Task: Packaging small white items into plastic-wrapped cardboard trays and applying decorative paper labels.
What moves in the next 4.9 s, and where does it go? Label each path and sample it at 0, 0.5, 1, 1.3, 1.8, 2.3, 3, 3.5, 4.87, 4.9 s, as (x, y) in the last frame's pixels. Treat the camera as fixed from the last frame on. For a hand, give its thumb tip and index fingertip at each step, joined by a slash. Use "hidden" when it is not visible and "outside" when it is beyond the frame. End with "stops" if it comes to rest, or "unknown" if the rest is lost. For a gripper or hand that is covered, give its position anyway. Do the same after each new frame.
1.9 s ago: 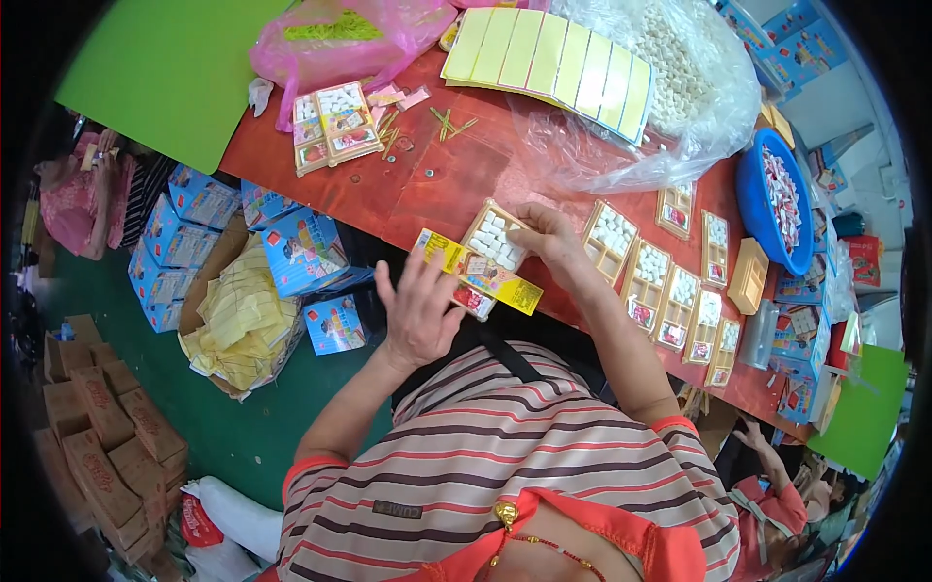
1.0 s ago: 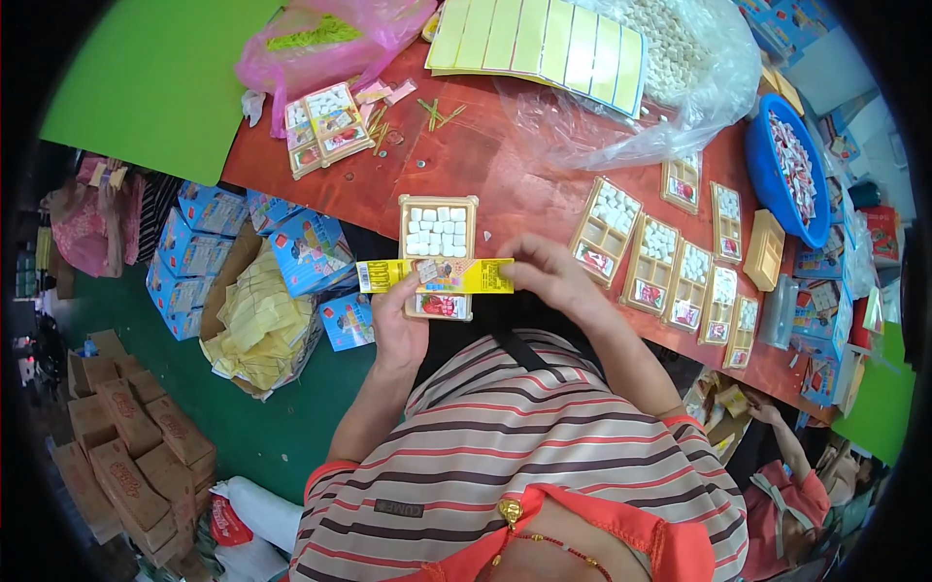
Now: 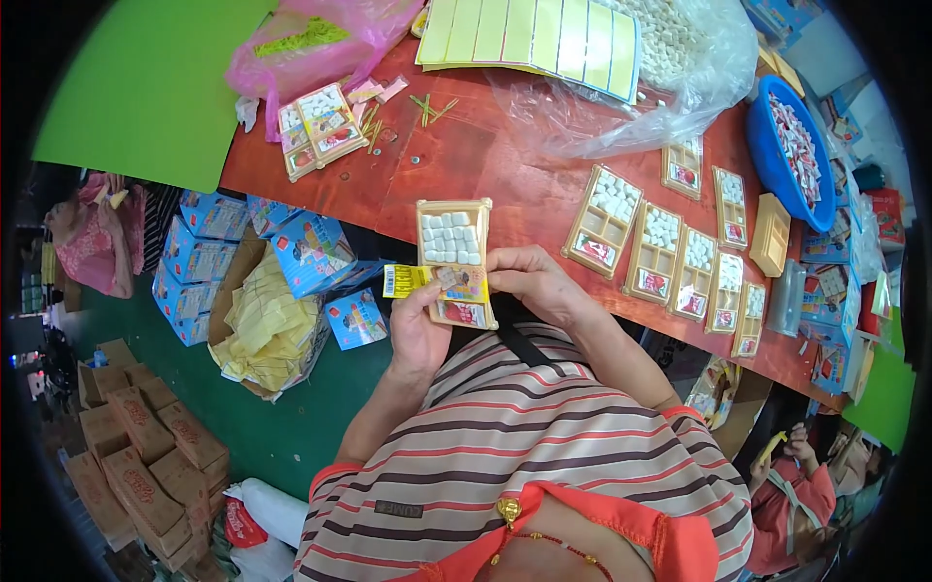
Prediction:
tan tray of white candies: (456, 263) (493, 244) (495, 235) (489, 243) (484, 245) (499, 228) (495, 235) (489, 243) (474, 252) (475, 253)
yellow label strip: (453, 282) (483, 264) (482, 254) (483, 264) (480, 268) (482, 253) (476, 259) (482, 268) stops
left hand: (432, 284)/(442, 256) (430, 286)/(436, 252) (475, 292)/(451, 252) (464, 275)/(459, 256) (466, 279)/(466, 255) (451, 277)/(451, 260) (430, 249)/(440, 241) (451, 242)/(461, 244) (470, 265)/(472, 241) (470, 264)/(472, 240)
right hand: (485, 285)/(464, 274) (507, 257)/(492, 240) (502, 257)/(492, 235) (497, 265)/(484, 241) (493, 264)/(478, 242) (507, 245)/(495, 229) (504, 251)/(492, 232) (507, 260)/(483, 239) (493, 260)/(486, 245) (492, 261)/(485, 246)

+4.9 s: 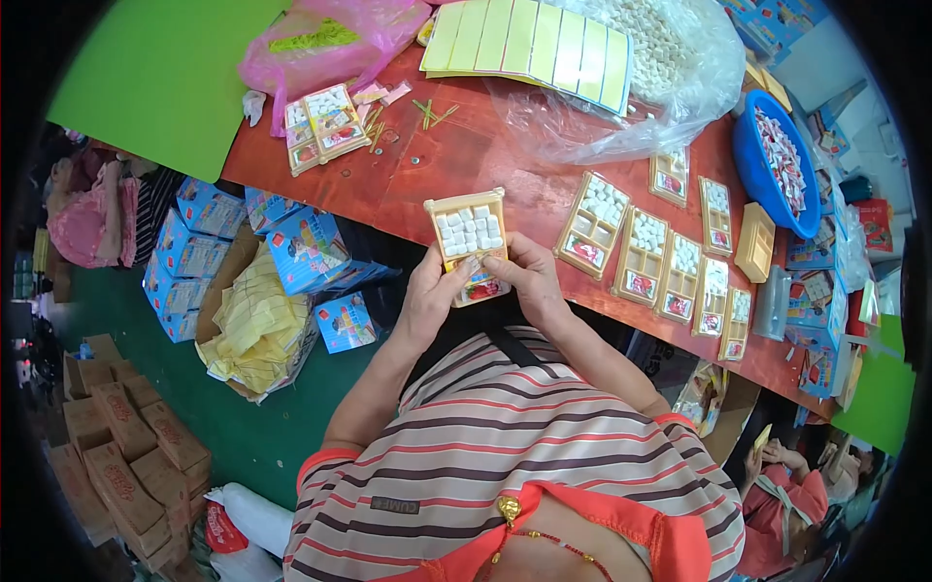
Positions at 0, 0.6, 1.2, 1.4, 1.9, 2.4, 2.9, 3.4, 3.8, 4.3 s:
tan tray of white candies: (472, 249) (502, 302) (510, 273) (469, 242) (403, 123) (412, 113) stops
yellow label strip: (476, 268) (491, 284) (475, 271) (470, 267) (411, 139) (403, 122) stops
tan tray of white candies: (594, 226) (594, 226) (594, 226) (594, 226) (594, 226) (594, 226) (593, 219) (549, 212) stops
sheet of colorful labels with yellow backing: (530, 42) (530, 42) (530, 42) (530, 42) (530, 42) (530, 42) (530, 42) (530, 42) (530, 52) outside
left hand: (466, 261)/(468, 239) (477, 308)/(480, 293) (477, 290)/(471, 271) (454, 274)/(452, 263) (396, 216)/(387, 190) (442, 237)/(447, 212) (562, 279)/(577, 243) (519, 257)/(528, 229) (527, 118)/(526, 101) (503, 113)/(494, 83)
right hand: (487, 259)/(480, 245) (496, 297)/(505, 275) (500, 289)/(496, 273) (484, 266)/(471, 244) (422, 132)/(416, 130) (426, 128)/(443, 96) (571, 263)/(584, 235) (565, 205)/(569, 179) (545, 102)/(546, 61) (621, 12)/(613, 6)

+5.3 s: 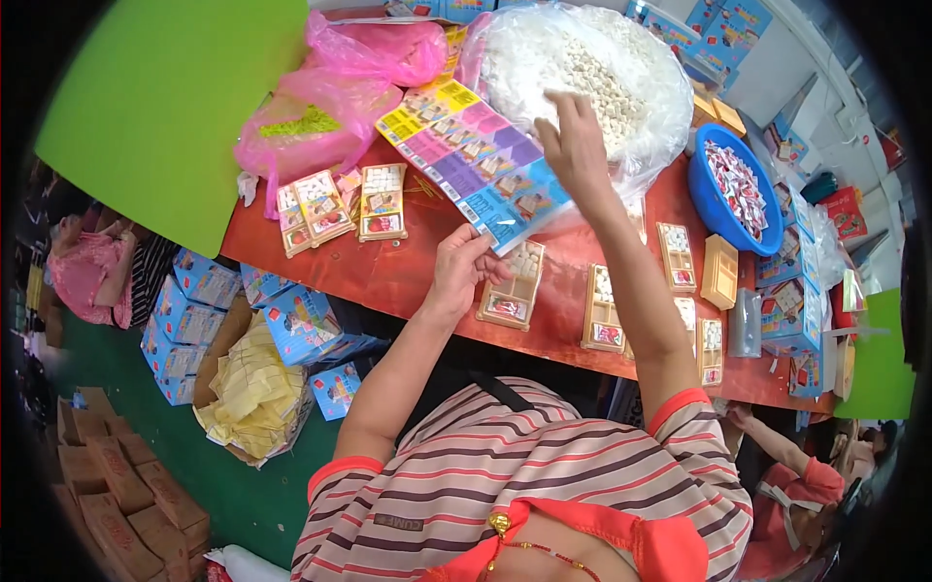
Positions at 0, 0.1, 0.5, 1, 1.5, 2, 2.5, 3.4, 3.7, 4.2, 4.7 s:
blue label strip: (536, 199) (522, 202) (553, 199) (553, 194) (553, 192) (542, 195) (541, 197) (683, 209) (584, 268) (480, 333) (467, 320)
blue label strip: (517, 186) (506, 187) (531, 183) (532, 178) (531, 178) (526, 182) (528, 184) (526, 143) (527, 176) stops
left hand: (485, 233)/(497, 233) (492, 229)/(503, 232) (516, 231)/(533, 234) (510, 220)/(528, 230) (519, 225)/(532, 238) (530, 231)/(538, 247) (531, 233)/(536, 249) (491, 188)/(486, 209) (504, 268)/(506, 225) (459, 318)/(469, 306) (432, 309)/(448, 297)
right hand: (541, 120)/(549, 96) (529, 186)/(533, 172) (538, 249)/(541, 234) (540, 240)/(541, 231) (538, 240)/(543, 233) (544, 239)/(546, 236) (546, 237)/(544, 234) (707, 230)/(696, 223) (610, 284)/(600, 287) (532, 265)/(530, 252) (528, 275)/(529, 253)

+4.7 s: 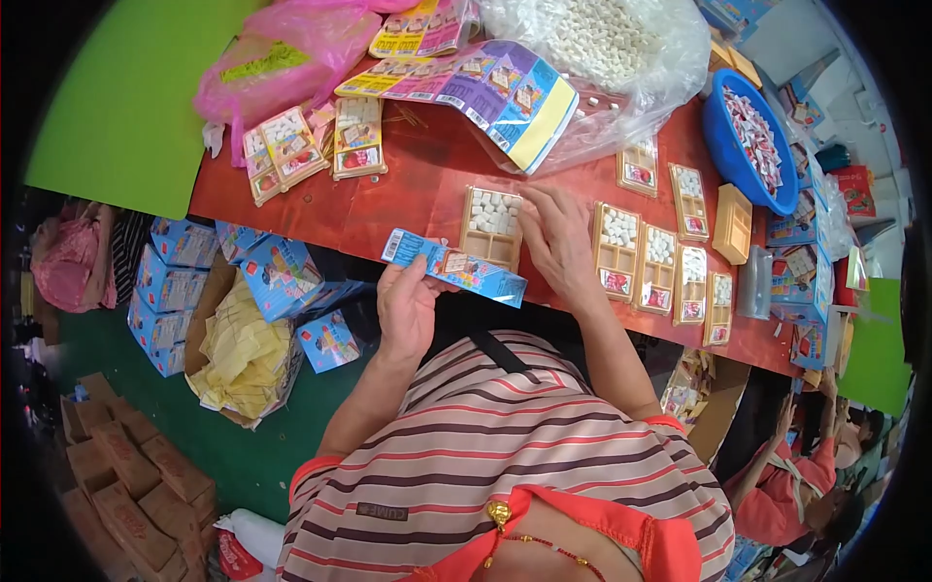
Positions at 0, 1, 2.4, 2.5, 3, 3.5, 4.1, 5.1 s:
tan tray of white candies: (491, 236) (490, 237) (490, 237) (490, 237) (491, 235) (492, 236) (491, 243) (500, 260)
blue label strip: (456, 268) (465, 253) (486, 256) (485, 253) (479, 247) (481, 246) (489, 254) (499, 280)
left hand: (415, 256)/(433, 242) (465, 276)/(468, 245) (449, 238)/(442, 241) (449, 236)/(443, 238) (450, 233)/(442, 227) (490, 299)/(492, 242) (490, 306)/(496, 251) (476, 278)/(471, 231)
right hand: (525, 216)/(526, 190) (507, 268)/(505, 265) (517, 246)/(525, 246) (516, 246)/(525, 246) (509, 244)/(516, 243) (511, 243)/(518, 241) (519, 208)/(522, 198) (525, 241)/(515, 214)

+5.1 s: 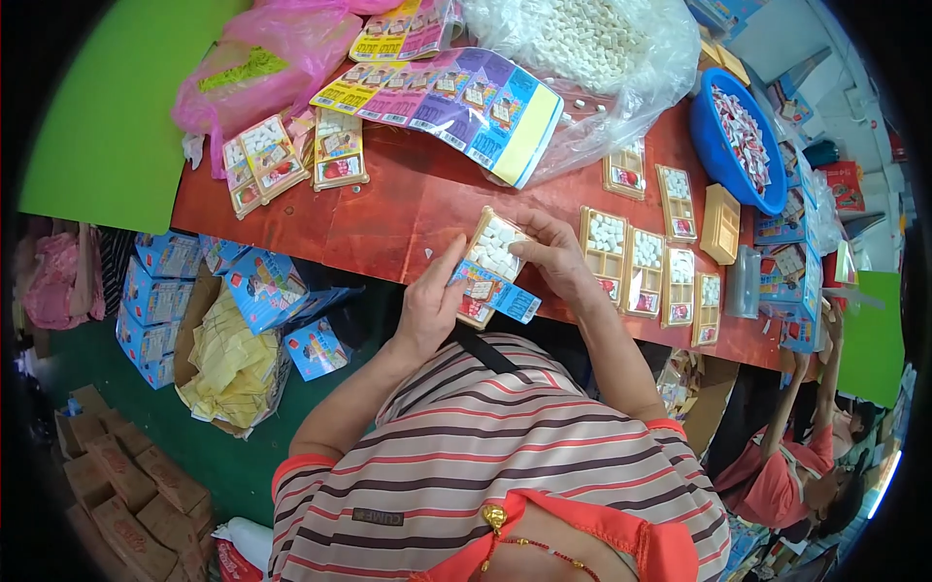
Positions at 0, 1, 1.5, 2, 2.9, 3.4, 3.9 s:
tan tray of white candies: (486, 268) (456, 282) (423, 318) (428, 327) (452, 248) (289, 133) (289, 133)
blue label strip: (486, 287) (460, 310) (456, 336) (450, 334) (457, 267) (290, 137) (290, 137)
left hand: (463, 285)/(457, 238) (436, 298)/(444, 246) (402, 277)/(423, 297) (424, 294)/(432, 312) (445, 275)/(445, 252) (272, 143)/(246, 128) (473, 190)/(482, 179)
right hand: (512, 248)/(502, 220) (478, 291)/(475, 288) (467, 326)/(475, 312) (464, 337)/(473, 294) (468, 266)/(456, 257) (476, 172)/(474, 125) (500, 189)/(498, 171)

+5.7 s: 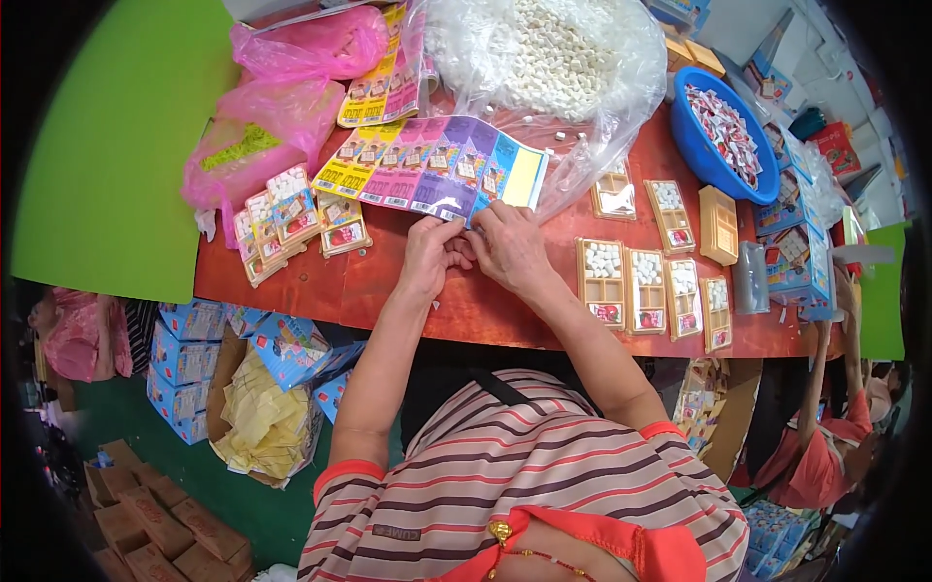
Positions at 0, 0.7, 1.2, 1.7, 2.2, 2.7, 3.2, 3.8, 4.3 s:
blue label strip: (494, 178) (491, 201) (743, 159) (727, 292) (681, 280) (586, 306) (565, 345) (573, 348) (555, 318)
tan tray of white candies: (601, 284) (601, 284) (601, 284) (604, 287) (551, 289) (572, 286) stops
left hand: (457, 218)/(470, 223) (450, 215)/(461, 217) (399, 200)/(394, 216) (619, 312)/(627, 258) (564, 308)/(568, 252) (589, 287)/(601, 279) (574, 328)/(585, 328) (549, 351)/(562, 341) (505, 314)/(505, 319)
right hand: (476, 233)/(480, 226) (511, 206)/(505, 207) (764, 239)/(758, 218) (750, 315)/(745, 309) (721, 313)/(713, 305) (659, 322)/(643, 308) (606, 310)/(608, 297) (600, 339)/(607, 332) (585, 308)/(592, 307)

